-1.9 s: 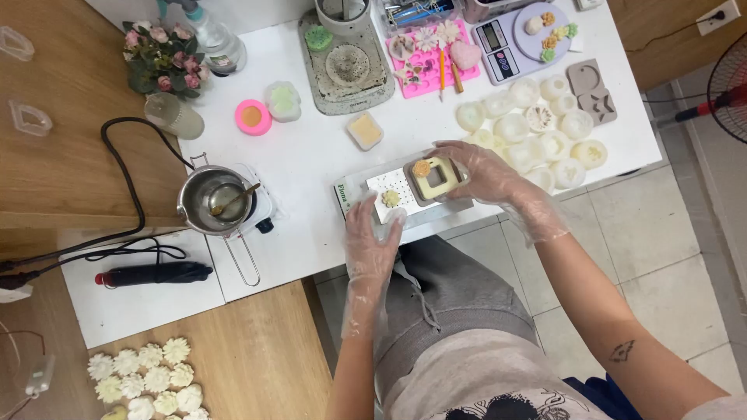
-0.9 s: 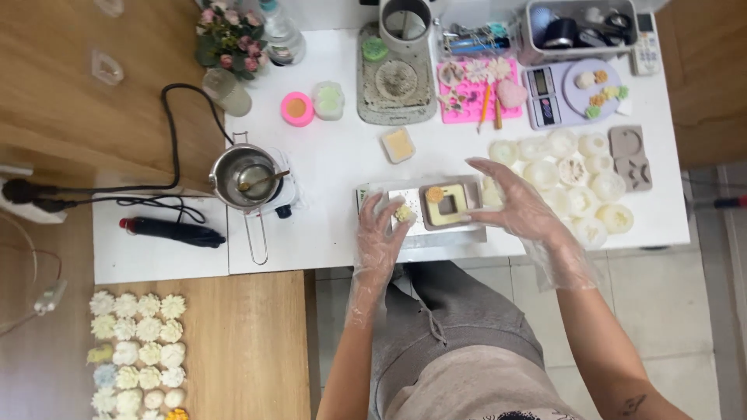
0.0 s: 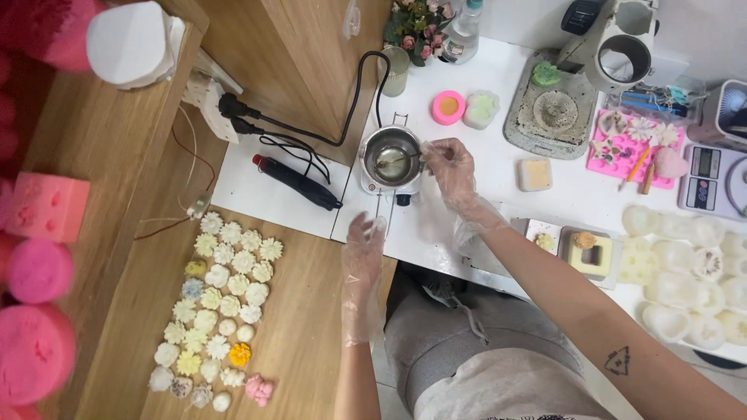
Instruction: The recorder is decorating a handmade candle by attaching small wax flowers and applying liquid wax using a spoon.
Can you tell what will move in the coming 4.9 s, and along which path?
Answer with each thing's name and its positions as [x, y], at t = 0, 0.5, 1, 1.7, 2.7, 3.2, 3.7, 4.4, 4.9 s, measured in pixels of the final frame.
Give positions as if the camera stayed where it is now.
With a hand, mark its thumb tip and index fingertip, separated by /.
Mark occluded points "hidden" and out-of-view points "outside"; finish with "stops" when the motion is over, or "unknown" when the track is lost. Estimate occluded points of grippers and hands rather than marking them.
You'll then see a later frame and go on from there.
small pale yellow wax flower: [544, 241] [544, 241] [544, 241] [544, 241] [544, 241] [544, 241] [544, 241] [513, 235] [514, 234]
small gold spoon: [403, 157] [395, 146] [405, 150] [409, 151] [428, 160] [545, 197] [578, 248] stops
left hand: [381, 224]/[360, 213] [380, 218]/[390, 219] [380, 216]/[390, 215] [381, 217]/[392, 215] [370, 218]/[370, 213] [401, 241]/[388, 223] [507, 247]/[504, 213] [511, 248]/[512, 225] [514, 246]/[510, 222]
right hand: [427, 150]/[431, 149] [414, 134]/[408, 141] [431, 131]/[422, 143] [430, 133]/[421, 147] [465, 144]/[453, 151] [603, 189]/[589, 194] [636, 247]/[617, 249] [631, 256]/[612, 258] [635, 256]/[611, 259]

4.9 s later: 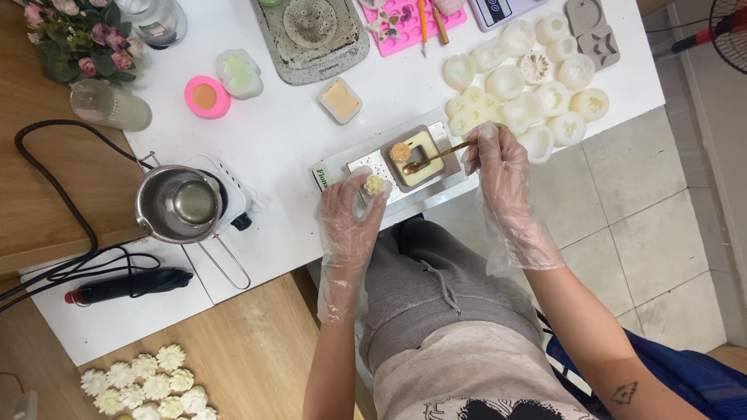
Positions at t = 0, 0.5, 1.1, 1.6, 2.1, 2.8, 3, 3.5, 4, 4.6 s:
small pale yellow wax flower: [373, 184] [375, 186] [373, 191] [373, 196] [375, 197] [372, 199] [351, 209] [237, 256] [385, 204] [422, 170]
small gold spoon: [438, 156] [441, 162] [428, 175] [432, 187] [423, 189] [435, 185] [431, 173] [236, 194] [207, 196] [207, 196]
left hand: [384, 192]/[365, 173] [386, 194]/[367, 177] [384, 201]/[367, 183] [384, 204]/[367, 187] [385, 206]/[369, 187] [383, 207]/[365, 190] [364, 215]/[342, 202] [259, 261]/[228, 252] [388, 220]/[375, 194] [424, 194]/[415, 169]
right hand: [485, 128]/[471, 142] [486, 143]/[468, 156] [462, 181]/[453, 181] [466, 216]/[449, 207] [448, 220]/[431, 209] [452, 222]/[445, 215] [497, 175]/[479, 176] [235, 180]/[232, 181] [393, 217]/[392, 200] [428, 183]/[432, 176]

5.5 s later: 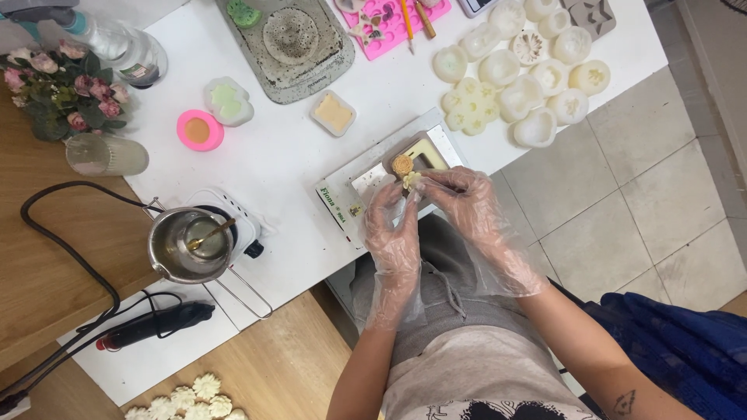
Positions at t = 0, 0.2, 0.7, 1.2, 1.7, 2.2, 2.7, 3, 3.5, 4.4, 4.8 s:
square cream candle in grey mold with orange flower: [418, 165] [418, 165] [418, 165] [418, 165] [412, 181] stops
small pale yellow wax flower: [412, 182] [411, 180] [410, 182] [410, 185] [404, 194] [397, 188] [397, 181] stops
left hand: [414, 198]/[393, 185] [413, 198]/[393, 185] [414, 219]/[390, 196] [377, 214]/[371, 199] [370, 221]/[368, 199] [375, 214]/[365, 193] [375, 214]/[366, 185] [382, 215]/[373, 180] stops
right hand: [424, 186]/[424, 174] [423, 187]/[423, 175] [419, 186]/[425, 175] [438, 183]/[443, 168] [438, 208]/[417, 145] [419, 213]/[411, 155] [412, 213]/[421, 163] [418, 222]/[405, 185] [413, 222]/[401, 186] stops

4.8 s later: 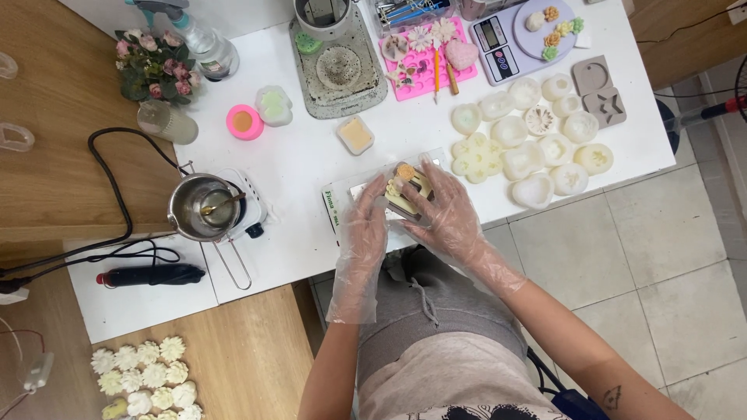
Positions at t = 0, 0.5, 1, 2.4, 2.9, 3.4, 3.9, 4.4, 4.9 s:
left hand: [377, 204]/[381, 177] [377, 204]/[382, 178] [377, 203]/[382, 177] [367, 204]/[363, 169] [365, 205]/[359, 172] [396, 236]/[380, 208] [394, 233]/[374, 208] [405, 248]/[376, 221] [397, 231]/[366, 206]
right hand: [403, 226]/[399, 183] [403, 230]/[396, 188] [404, 229]/[396, 186] [410, 183]/[388, 175] [418, 180]/[390, 170] [432, 215]/[396, 154] [435, 222]/[403, 172] [418, 235]/[417, 171] [418, 241]/[427, 181]

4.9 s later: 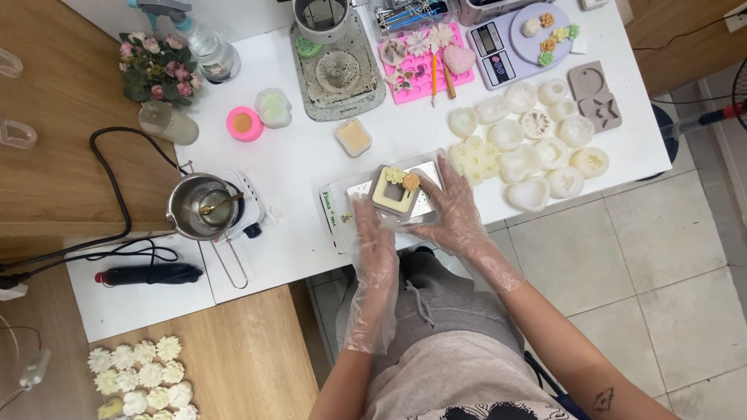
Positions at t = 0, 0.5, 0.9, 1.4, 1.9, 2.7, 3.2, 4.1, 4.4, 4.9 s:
square cream candle in grey mold with orange flower: [394, 190] [395, 179] [382, 210] stops
small pale yellow wax flower: [394, 175] [399, 166] [388, 195] stops
green wax succulent flower: [545, 58] [545, 58] [545, 58] [545, 58] [545, 58] [545, 58] [545, 58] [543, 62] [528, 76] [396, 154]
left hand: [388, 224]/[357, 199] [374, 202]/[355, 174] [455, 267]/[437, 238] [458, 301]/[444, 302] [443, 325]/[428, 329] [268, 175]/[245, 143] [273, 227]/[268, 211] [311, 266]/[288, 253] [349, 220]/[344, 216] [313, 238]/[307, 223]
right hand: [409, 234]/[417, 174] [401, 228]/[421, 173] [469, 202]/[541, 159] [473, 185]/[520, 165] [504, 211]/[513, 202] [524, 180]/[531, 171] [547, 122]/[561, 105] [520, 89]/[534, 71] [498, 113]/[512, 82] [407, 177]/[409, 136]

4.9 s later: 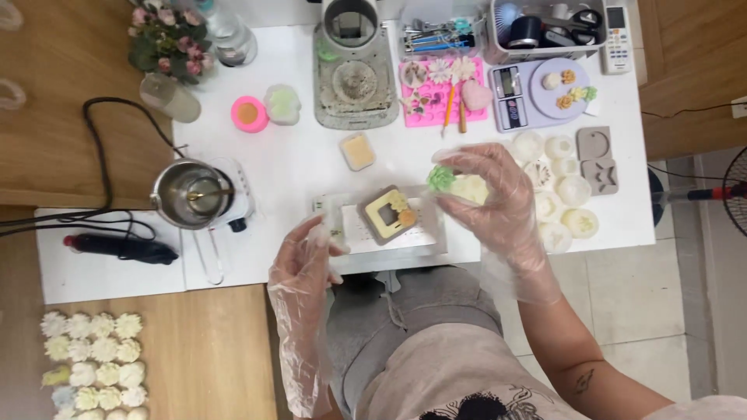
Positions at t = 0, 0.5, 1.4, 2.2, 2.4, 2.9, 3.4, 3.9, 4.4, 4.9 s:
green wax succulent flower: [441, 178] [436, 165] [576, 184] [548, 127] [546, 123] [546, 123] [546, 123] [547, 123] [567, 142] [548, 122]
left hand: [325, 237]/[321, 220] [297, 252]/[296, 233] [424, 218]/[423, 203] [451, 214]/[439, 206] [445, 214]/[435, 204] [415, 214]/[402, 203] [348, 241]/[334, 230] [353, 242]/[338, 233] [383, 233]/[370, 221] [334, 238]/[318, 227]
right hand: [436, 199]/[449, 161] [427, 181]/[447, 148] [563, 192]/[577, 176] [547, 133]/[559, 118] [574, 140]/[585, 122] [591, 129]/[607, 105] [543, 135]/[559, 110] [543, 133]/[558, 119] [559, 151]/[576, 136] [544, 134]/[556, 117]

